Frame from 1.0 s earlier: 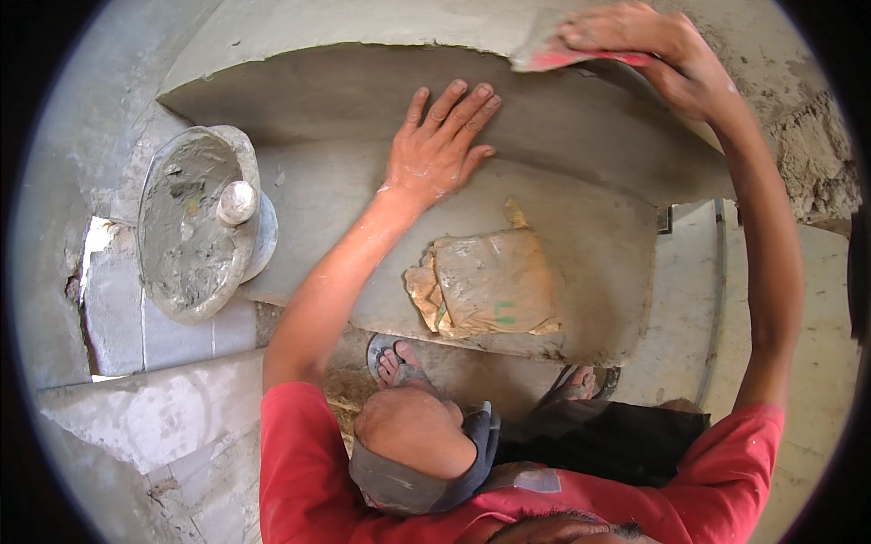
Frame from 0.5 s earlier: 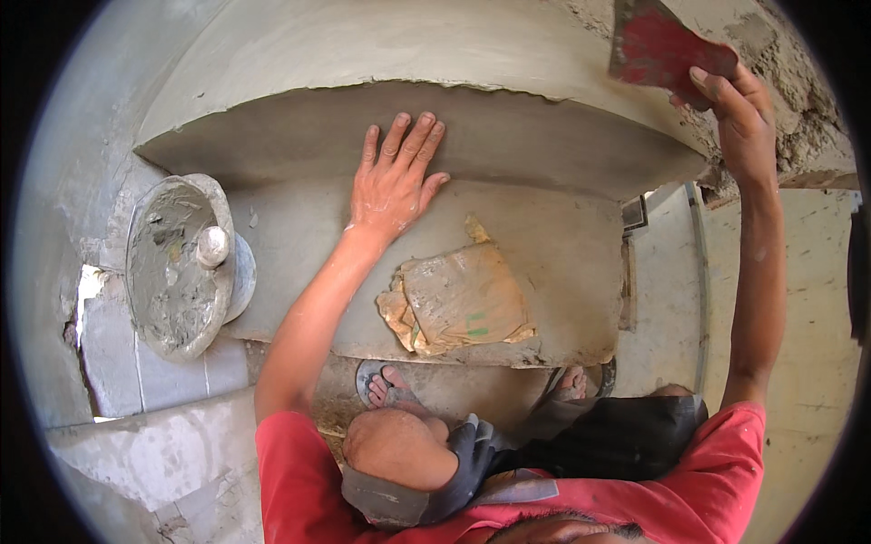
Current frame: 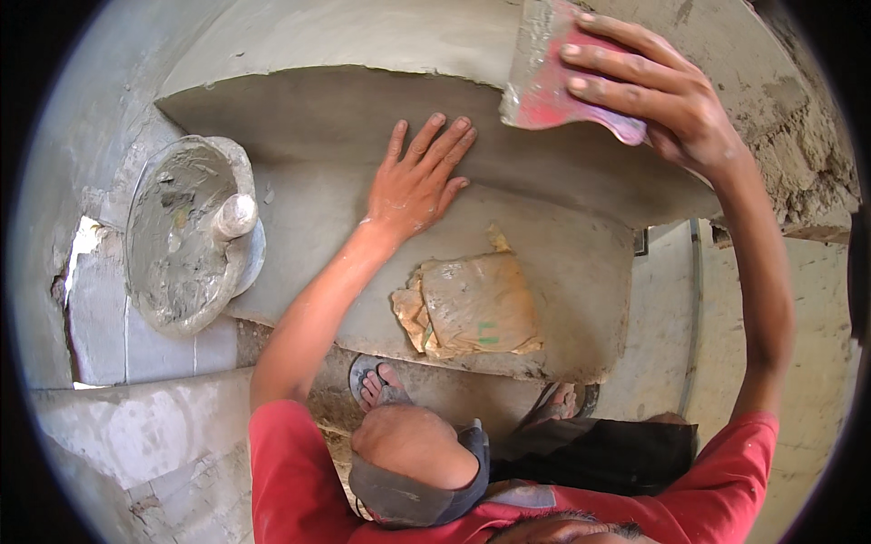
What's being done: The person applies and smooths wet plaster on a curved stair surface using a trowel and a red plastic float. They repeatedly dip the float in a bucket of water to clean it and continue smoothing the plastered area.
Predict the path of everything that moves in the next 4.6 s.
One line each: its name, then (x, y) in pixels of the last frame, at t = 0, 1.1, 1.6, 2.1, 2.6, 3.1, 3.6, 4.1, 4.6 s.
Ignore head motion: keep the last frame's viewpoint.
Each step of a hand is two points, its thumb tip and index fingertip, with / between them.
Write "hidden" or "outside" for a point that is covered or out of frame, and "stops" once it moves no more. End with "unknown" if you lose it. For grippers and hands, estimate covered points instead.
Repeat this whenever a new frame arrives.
red plastic float: (561, 75) (477, 105) (638, 182) (615, 153) (546, 142) (468, 141) (508, 141) (543, 154) (528, 164)
left hand: (464, 182)/(470, 133) (439, 183)/(449, 137) (438, 183)/(447, 134) (438, 179)/(443, 131) (429, 180)/(432, 131) (427, 176)/(430, 130) (401, 153)/(395, 105) (375, 148)/(354, 101) (379, 148)/(356, 101)
right hand: (616, 89)/(574, 70) (499, 137)/(504, 117) (638, 203)/(635, 189) (611, 180)/(614, 153) (561, 167)/(565, 158) (510, 195)/(512, 160) (509, 188)/(514, 154) (530, 175)/(537, 158) (541, 197)/(537, 163)

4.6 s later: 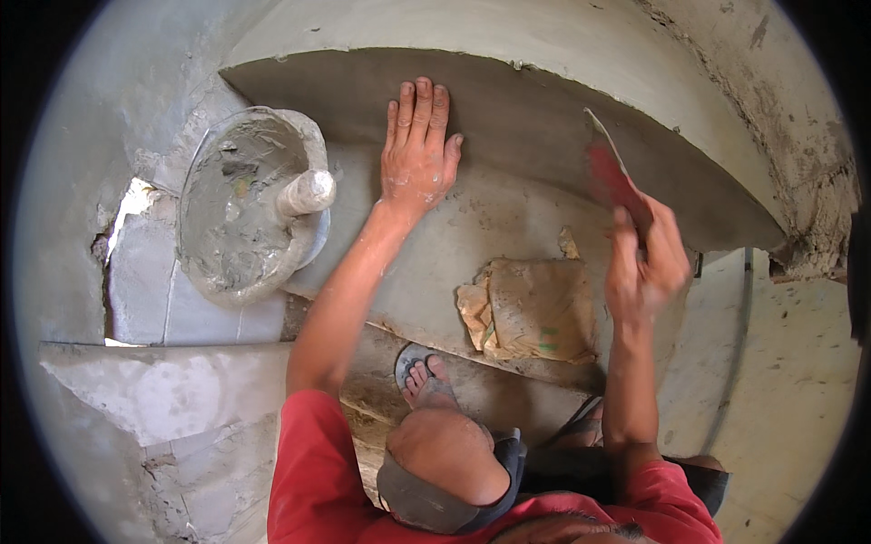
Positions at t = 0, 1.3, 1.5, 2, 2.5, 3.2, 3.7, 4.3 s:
red plastic float: (612, 174) (659, 61) (591, 151) (570, 124) (570, 125) (545, 161) (305, 248) (328, 265)
left hand: (456, 138)/(436, 88) (452, 141)/(446, 91) (447, 144)/(443, 92) (447, 141)/(444, 89) (449, 140)/(444, 87) (457, 149)/(447, 93) (410, 325)/(394, 287) (370, 363)/(354, 331)
right hand: (621, 209)/(622, 174) (718, 117)/(693, 72) (594, 195)/(584, 168) (569, 173)/(550, 139) (566, 189)/(553, 150) (589, 214)/(580, 182) (321, 241)/(317, 231) (385, 311)/(339, 280)

